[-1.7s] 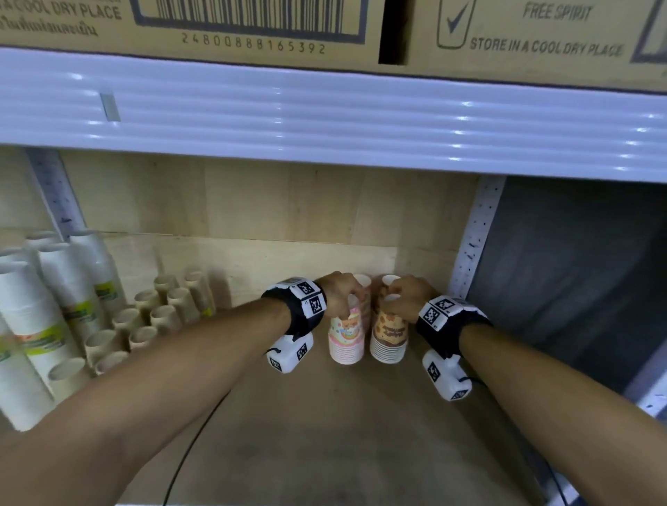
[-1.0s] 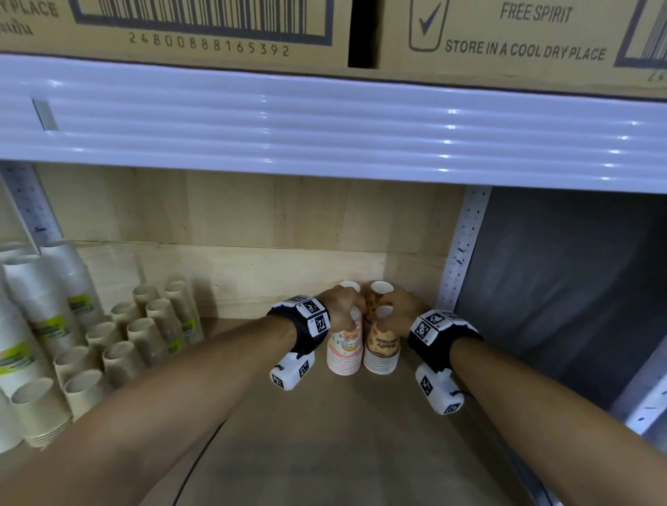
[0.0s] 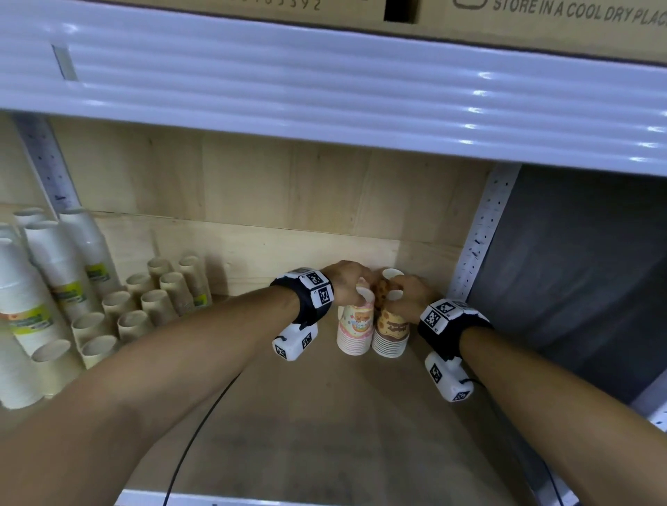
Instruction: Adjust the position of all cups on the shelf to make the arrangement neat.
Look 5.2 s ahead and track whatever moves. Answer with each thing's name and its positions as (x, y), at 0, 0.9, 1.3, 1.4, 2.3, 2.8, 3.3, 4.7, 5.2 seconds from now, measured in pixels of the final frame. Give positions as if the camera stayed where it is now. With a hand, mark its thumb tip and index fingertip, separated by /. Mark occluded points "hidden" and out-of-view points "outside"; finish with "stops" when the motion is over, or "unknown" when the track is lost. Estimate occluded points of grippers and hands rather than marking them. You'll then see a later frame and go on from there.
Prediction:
pink patterned cup stack: (355, 326) (300, 332) (268, 336) stops
brown patterned cup stack: (392, 329) (375, 317) stops
beige cup stack: (59, 368) (59, 368) (48, 411) (48, 412) (99, 388) (196, 308) (234, 284) (219, 275) (201, 276)
beige cup stack: (101, 353) (101, 353) (85, 409) (83, 410) (91, 405) (202, 318) (227, 283) (163, 260) outside
left hand: (366, 301)/(371, 285) (115, 312)/(131, 291) (45, 363)/(84, 333) (57, 365)/(84, 340) (123, 331)/(140, 323) (217, 271)/(222, 265) (252, 244)/(252, 247) (255, 243)/(248, 241) (146, 260)/(162, 254)
right hand: (383, 301)/(381, 296) (180, 298)/(175, 296) (75, 360)/(93, 347) (74, 364)/(94, 348) (147, 342)/(157, 330) (251, 286)/(263, 277) (279, 262)/(283, 260) (263, 244)/(260, 241) (169, 274)/(175, 273)

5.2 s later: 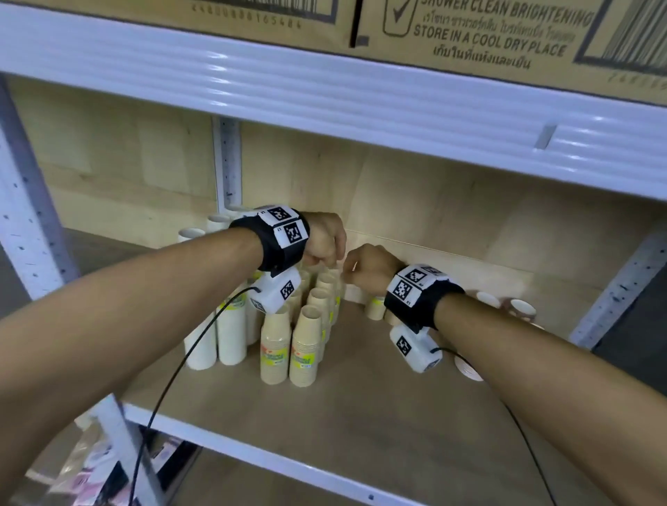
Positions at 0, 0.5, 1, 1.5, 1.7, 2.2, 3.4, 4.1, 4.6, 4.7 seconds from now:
beige cup stack: (275, 347) (273, 349) (272, 352) (298, 361) (325, 359) (369, 318) (389, 295) (399, 306) stops
beige cup stack: (305, 348) (305, 349) (303, 356) (330, 364) (357, 361) (418, 336) (433, 290) (444, 289) stops
left hand: (330, 262)/(340, 259) (276, 308)/(288, 300) (284, 320)/(288, 307) (314, 322)/(319, 309) (342, 318)/(346, 306) (379, 290)/(383, 281) (391, 279)/(394, 276) (374, 268)/(376, 253) (316, 274)/(321, 260) (309, 282)/(313, 268)
right hand: (344, 277)/(344, 277) (303, 318)/(311, 314) (302, 323)/(308, 324) (327, 327)/(334, 320) (353, 325)/(364, 322) (416, 302)/(420, 295) (431, 276)/(430, 273) (414, 257)/(419, 247) (348, 261)/(349, 251) (333, 271)/(334, 264)

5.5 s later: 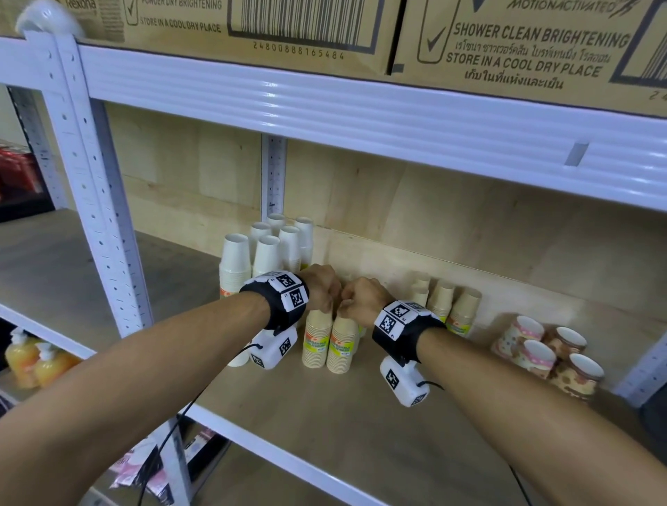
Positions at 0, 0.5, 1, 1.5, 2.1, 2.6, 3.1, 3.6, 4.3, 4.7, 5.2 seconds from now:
beige cup stack: (317, 337) (366, 338) (439, 333) (452, 318) (453, 320) (451, 304) (451, 304) (451, 304) (451, 304) (451, 304) hidden
beige cup stack: (342, 342) (394, 344) (471, 344) (476, 330) (475, 328) (474, 315) (474, 315) (474, 315) (474, 315) (474, 315) hidden
beige cup stack: hidden hidden hidden hidden hidden (334, 330) (334, 330) (328, 320) (331, 321) (359, 329) (398, 339)
beige cup stack: (365, 321) (365, 321) (365, 321) (365, 321) (365, 321) (365, 321) (365, 321) (355, 320) (358, 321) (390, 337) (440, 349)
left hand: (327, 311)/(330, 306) (376, 304)/(378, 296) (444, 304)/(449, 295) (455, 296)/(457, 296) (454, 303)/(455, 300) (444, 287)/(449, 275) (376, 273)/(380, 259) (338, 289)/(344, 283) (341, 289)/(344, 285) (368, 297)/(373, 294) (410, 305)/(417, 298)
right hand: (343, 312)/(347, 313) (392, 313)/(392, 307) (468, 317)/(467, 314) (469, 312)/(466, 308) (465, 308)/(463, 305) (458, 294)/(457, 289) (393, 284)/(392, 274) (353, 291)/(355, 289) (358, 295)/(359, 297) (389, 304)/(387, 308) (437, 315)/(438, 323)

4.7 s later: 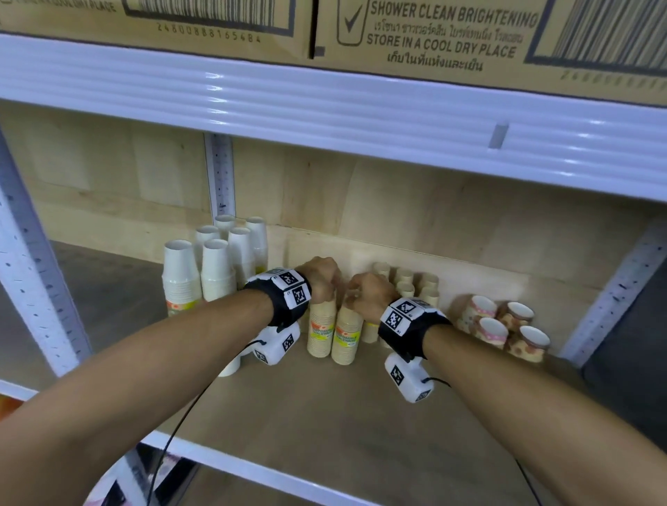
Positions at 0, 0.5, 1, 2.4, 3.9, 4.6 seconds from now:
beige cup stack: (321, 328) (361, 332) (371, 334) (366, 342) stops
beige cup stack: (347, 334) (396, 340) (402, 337) hidden hidden hidden
beige cup stack: (301, 275) (301, 275) (301, 275) (301, 275) (306, 324) (368, 359)
beige cup stack: (338, 275) (338, 275) (338, 275) (338, 275) (330, 327) (414, 373)
left hand: (329, 294)/(333, 290) (370, 298)/(377, 289) (383, 299)/(387, 295) (318, 271)/(323, 251) (311, 289)/(318, 286) (379, 324)/(383, 315)
right hand: (349, 299)/(348, 302) (396, 304)/(399, 312) (401, 301)/(399, 310) (336, 271)/(340, 256) (342, 292)/(334, 283) (410, 327)/(409, 320)

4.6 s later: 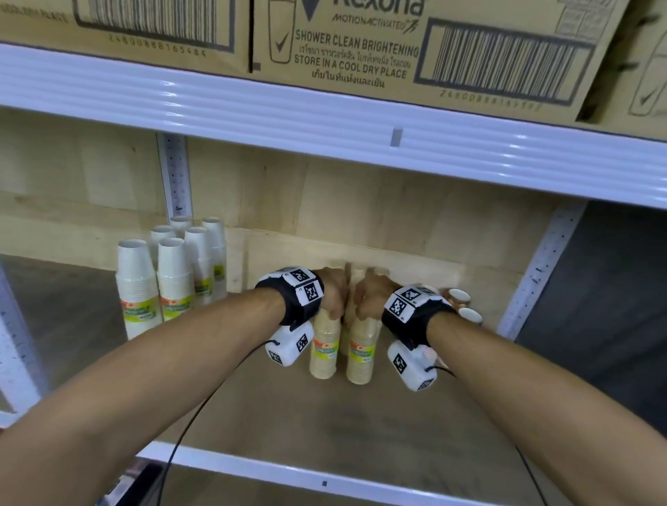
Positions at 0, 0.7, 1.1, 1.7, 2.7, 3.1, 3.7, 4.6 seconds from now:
beige cup stack: (325, 345) (351, 343) (351, 344) (353, 350) stops
beige cup stack: (363, 349) (381, 333) stops
tall white cup stack: (139, 297) (139, 297) (139, 297) (139, 297) (139, 297) (136, 322) (137, 324) (261, 276)
tall white cup stack: (176, 286) (176, 286) (176, 286) (176, 286) (176, 286) (169, 318) (173, 319) (283, 273)
left hand: (333, 312)/(337, 304) (361, 317)/(362, 308) (365, 316)/(365, 310) (362, 301)/(358, 288) (147, 233)/(148, 220) (141, 255)/(142, 233) (148, 261)/(158, 248) (272, 229)/(275, 214)
right hand: (361, 313)/(360, 307) (380, 297)/(380, 297) (381, 291)/(378, 298) (370, 278)/(373, 277) (173, 235)/(179, 231) (154, 249)/(158, 239) (171, 254)/(173, 241) (288, 225)/(290, 219)

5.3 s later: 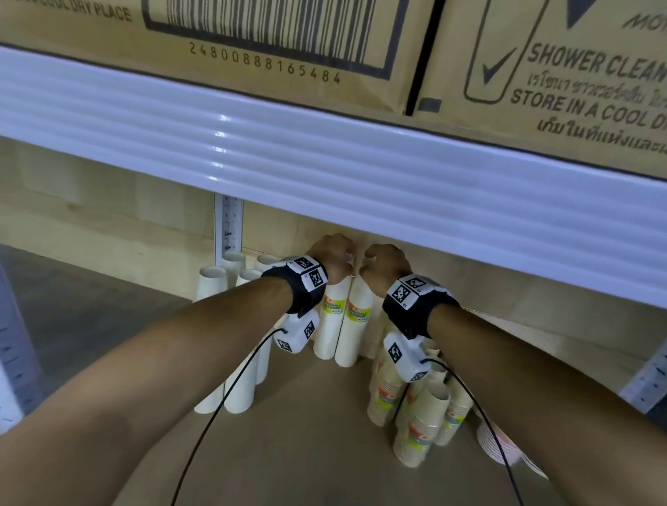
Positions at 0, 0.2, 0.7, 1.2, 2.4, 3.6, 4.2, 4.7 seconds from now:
tall white cup stack: (331, 316) (331, 315) (330, 310) (326, 331) (326, 331) hidden hidden hidden
tall white cup stack: (355, 321) (355, 320) (353, 318) (344, 357) (344, 357) hidden hidden hidden
tall white cup stack: (210, 339) (210, 339) (210, 339) (210, 339) (220, 341) (326, 324) stops
tall white cup stack: (243, 349) (243, 349) (243, 349) (243, 349) (247, 350) (352, 333) stops
left hand: (347, 262)/(346, 260) (347, 257)/(349, 255) (347, 250)/(349, 237) (292, 223)/(291, 214) (226, 291)/(231, 274) (337, 276)/(350, 263) (342, 274)/(352, 260) (344, 264)/(348, 250)
right hand: (368, 262)/(367, 260) (364, 259)/(364, 256) (366, 259)/(369, 259) (300, 255)/(305, 242) (236, 286)/(255, 267) (357, 278)/(367, 270) (359, 276)/(367, 271) (352, 265)/(360, 254)

